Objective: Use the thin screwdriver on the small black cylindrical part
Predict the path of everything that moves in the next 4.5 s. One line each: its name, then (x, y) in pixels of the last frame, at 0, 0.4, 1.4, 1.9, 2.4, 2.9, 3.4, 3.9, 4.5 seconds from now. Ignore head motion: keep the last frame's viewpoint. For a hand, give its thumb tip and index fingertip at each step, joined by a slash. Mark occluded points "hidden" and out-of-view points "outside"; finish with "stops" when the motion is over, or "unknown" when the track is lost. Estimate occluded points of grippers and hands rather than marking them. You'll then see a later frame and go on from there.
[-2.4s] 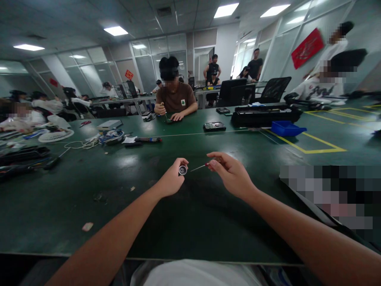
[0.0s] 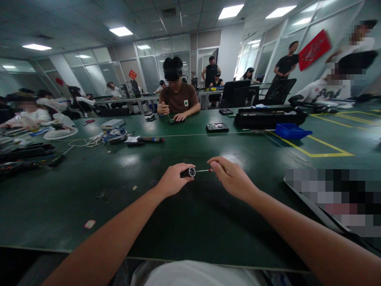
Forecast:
left hand: (193, 178)/(196, 167) (193, 178)/(196, 167) (194, 176)/(198, 165) (193, 178)/(197, 166) (193, 180)/(198, 168) (193, 179)/(198, 168) (192, 178)/(195, 169) (193, 167)/(189, 166) (200, 176)/(199, 173)
right hand: (211, 163)/(207, 163) (211, 164)/(208, 164) (220, 154)/(217, 160) (215, 159)/(212, 161) (211, 165)/(210, 165) (210, 166)/(208, 166) (211, 165)/(210, 165) (214, 162)/(212, 163) (214, 162)/(212, 162)

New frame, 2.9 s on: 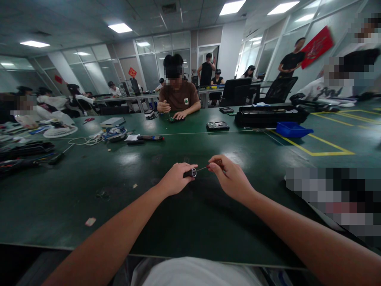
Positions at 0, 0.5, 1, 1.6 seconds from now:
black cylindrical part: (190, 172) (189, 170) (185, 165) hidden
left hand: (194, 178)/(199, 166) (193, 177)/(195, 167) (194, 166)/(190, 164) (200, 175)/(199, 171)

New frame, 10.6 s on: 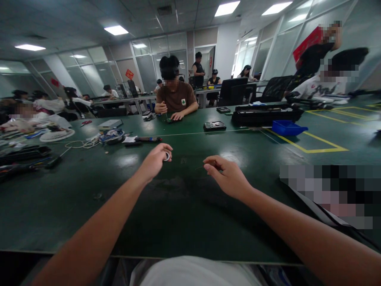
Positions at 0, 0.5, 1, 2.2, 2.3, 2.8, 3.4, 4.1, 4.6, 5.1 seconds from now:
black cylindrical part: (166, 156) (182, 170) stops
left hand: (167, 156)/(172, 151) (187, 176)/(189, 167) stops
right hand: (206, 166)/(203, 164) (208, 165)/(204, 160) (206, 166)/(203, 164) (207, 166)/(205, 167) (208, 165)/(206, 165) (207, 166)/(205, 165) (205, 167)/(209, 170) (207, 166)/(203, 165) stops

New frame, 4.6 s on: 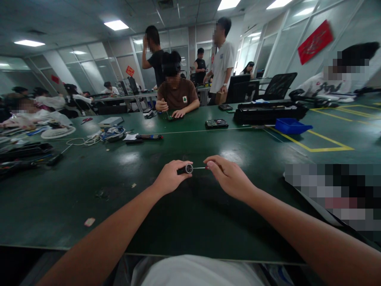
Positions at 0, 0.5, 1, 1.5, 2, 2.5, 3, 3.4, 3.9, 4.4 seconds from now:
thin screwdriver: (206, 168) (206, 169) (206, 167) (206, 164) (210, 159) (209, 163) (210, 163) (212, 163) (213, 161) (213, 160)
black cylindrical part: (186, 169) (186, 169) (186, 170) (185, 167) (186, 168) (186, 170) (186, 170) (185, 167) (180, 162) hidden
left hand: (190, 175)/(193, 164) (190, 175)/(193, 165) (191, 176)/(194, 165) (190, 174)/(192, 162) (190, 173)/(193, 163) (190, 176)/(194, 165) (191, 176)/(194, 165) (191, 172)/(191, 162) (190, 161)/(188, 162) (204, 184)/(204, 181)
right hand: (209, 164)/(204, 163) (209, 163)/(206, 164) (209, 163)/(205, 161) (209, 163)/(207, 160) (216, 152)/(213, 156) (213, 158)/(211, 162) (213, 158)/(211, 162) (214, 157)/(212, 161) (216, 155)/(214, 159) (217, 154)/(215, 158)

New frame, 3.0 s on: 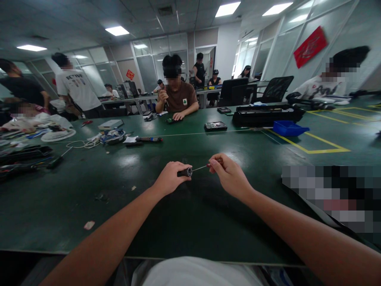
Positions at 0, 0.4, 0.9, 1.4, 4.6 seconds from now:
black cylindrical part: (185, 172) (185, 169) (179, 164) hidden hidden
left hand: (190, 178)/(193, 167) (190, 174)/(190, 164) (189, 163)/(187, 165) (203, 186)/(203, 183) unknown

